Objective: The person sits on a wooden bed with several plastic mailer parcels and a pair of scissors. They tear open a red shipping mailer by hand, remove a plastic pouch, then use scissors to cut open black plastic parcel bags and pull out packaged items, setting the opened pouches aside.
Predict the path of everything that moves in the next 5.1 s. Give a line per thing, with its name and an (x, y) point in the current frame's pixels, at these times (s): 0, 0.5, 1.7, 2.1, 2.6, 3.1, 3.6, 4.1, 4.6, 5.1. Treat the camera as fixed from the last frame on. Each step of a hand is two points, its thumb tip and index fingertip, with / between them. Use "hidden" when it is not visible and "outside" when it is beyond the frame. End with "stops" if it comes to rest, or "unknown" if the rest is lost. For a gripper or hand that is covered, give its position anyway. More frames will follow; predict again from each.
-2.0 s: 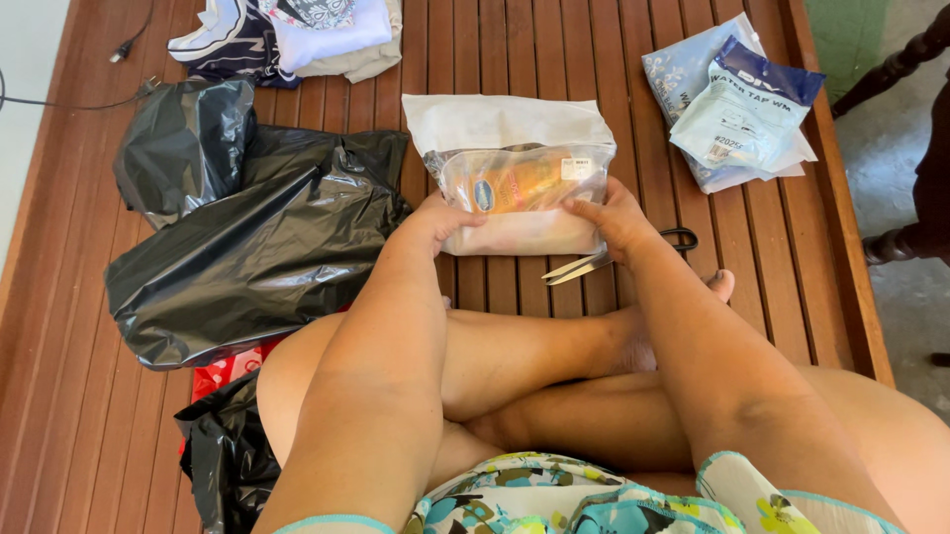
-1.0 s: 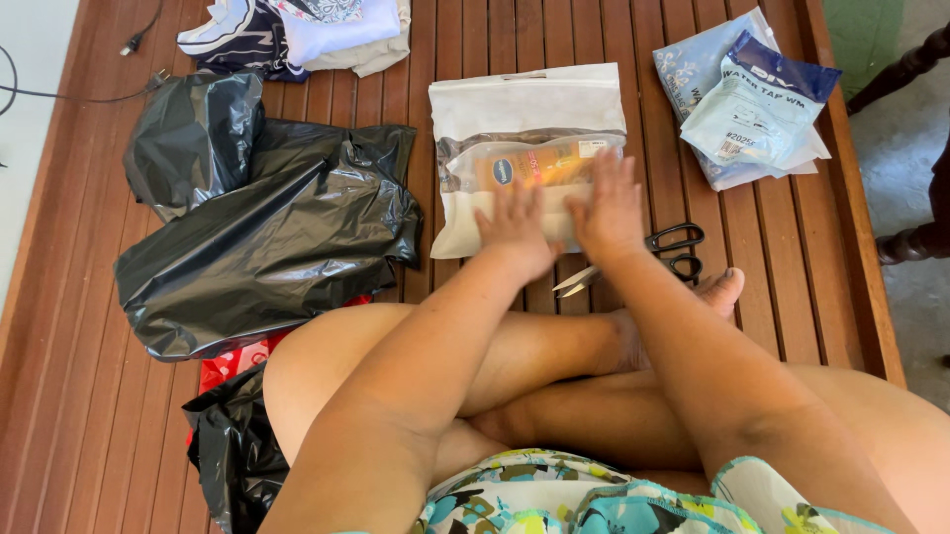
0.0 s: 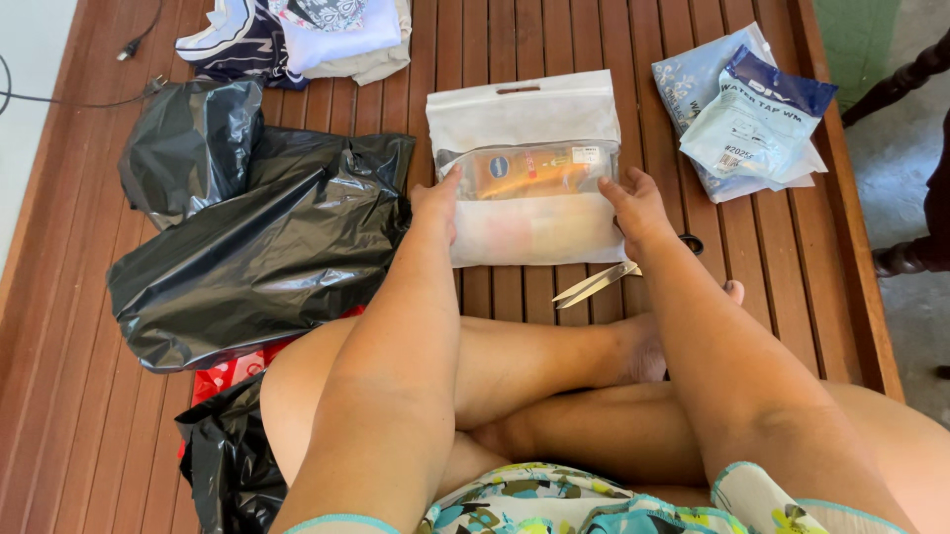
white translucent pouch with orange Vaseline bottle: (527, 171) (535, 175) (530, 185) (530, 178) (635, 101) (738, 98) (727, 99) (705, 109) (685, 122) (685, 122)
large flattened black plastic mailer bag: (252, 267) (252, 267) (252, 267) (252, 267) (252, 267) (252, 267) (252, 267) (252, 267) (226, 293) (244, 334)
left hand: (462, 166)/(429, 181) (452, 141)/(456, 140) (442, 171)/(449, 187) (422, 142)/(464, 168) (450, 114)/(487, 105) (508, 167)/(513, 168) (531, 216)/(520, 201) (526, 223)/(511, 190) (406, 241)/(385, 181) (316, 375)/(304, 332)
right hand: (603, 180)/(629, 172) (642, 139)/(637, 148) (585, 235)/(604, 170) (567, 204)/(582, 165) (711, 119)/(713, 102) (800, 119)/(797, 108) (763, 148)/(848, 152) (656, 178)/(701, 113) (581, 264)/(585, 217) (587, 272)/(581, 225)

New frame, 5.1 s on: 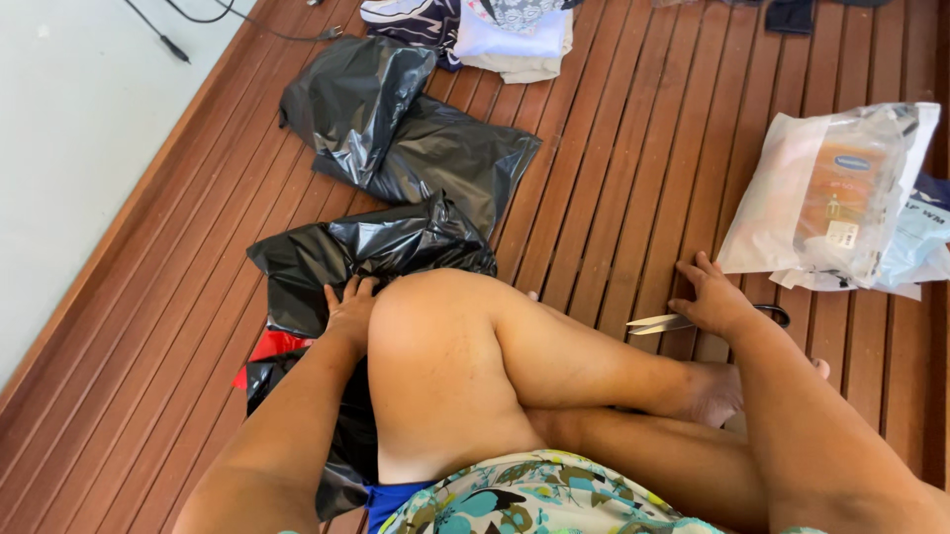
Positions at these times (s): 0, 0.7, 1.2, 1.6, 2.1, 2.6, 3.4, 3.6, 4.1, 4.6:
black-handled scissors: (695, 319) (709, 314) (711, 319) (712, 322) (706, 291) (725, 246) (697, 269) (700, 276) (745, 249) (638, 231)
large flattened black plastic mailer bag: (364, 260) (292, 299) stops
stuffed black plastic parcel: (356, 104) (362, 98) (370, 39) (471, 47) (651, 60) (629, 63) (520, 112) (518, 115) (628, 156) (624, 159)
left hand: (394, 322)/(394, 281) (367, 157)/(354, 179) (325, 57)/(339, 69) unknown
right hand: (676, 309)/(683, 263) (734, 337)/(740, 296) (732, 343)/(739, 301) (730, 346)/(736, 306) (722, 322)/(717, 300) (725, 270)/(729, 266) (721, 290)/(716, 272) (712, 286)/(714, 275) (733, 237)/(744, 228) (667, 249)/(662, 247)

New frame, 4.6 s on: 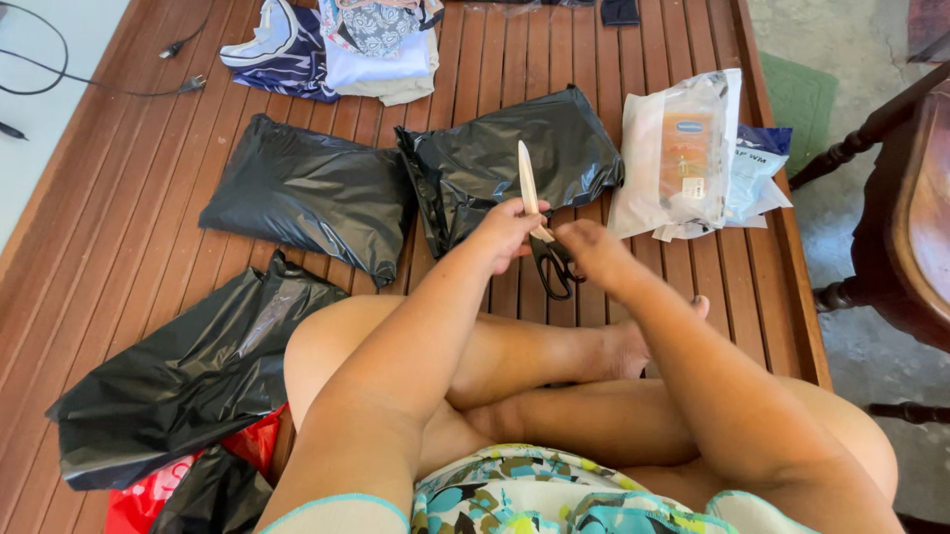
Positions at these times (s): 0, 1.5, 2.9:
black-handled scissors: (539, 227) (519, 298) (512, 280)
stuffed black plastic parcel: (509, 163) (523, 164) (531, 176)
left hand: (542, 217)/(548, 208) (447, 221)/(441, 218) (458, 252)/(457, 249)
right hand: (562, 236)/(558, 236) (541, 296)/(541, 344) (518, 302)/(541, 320)

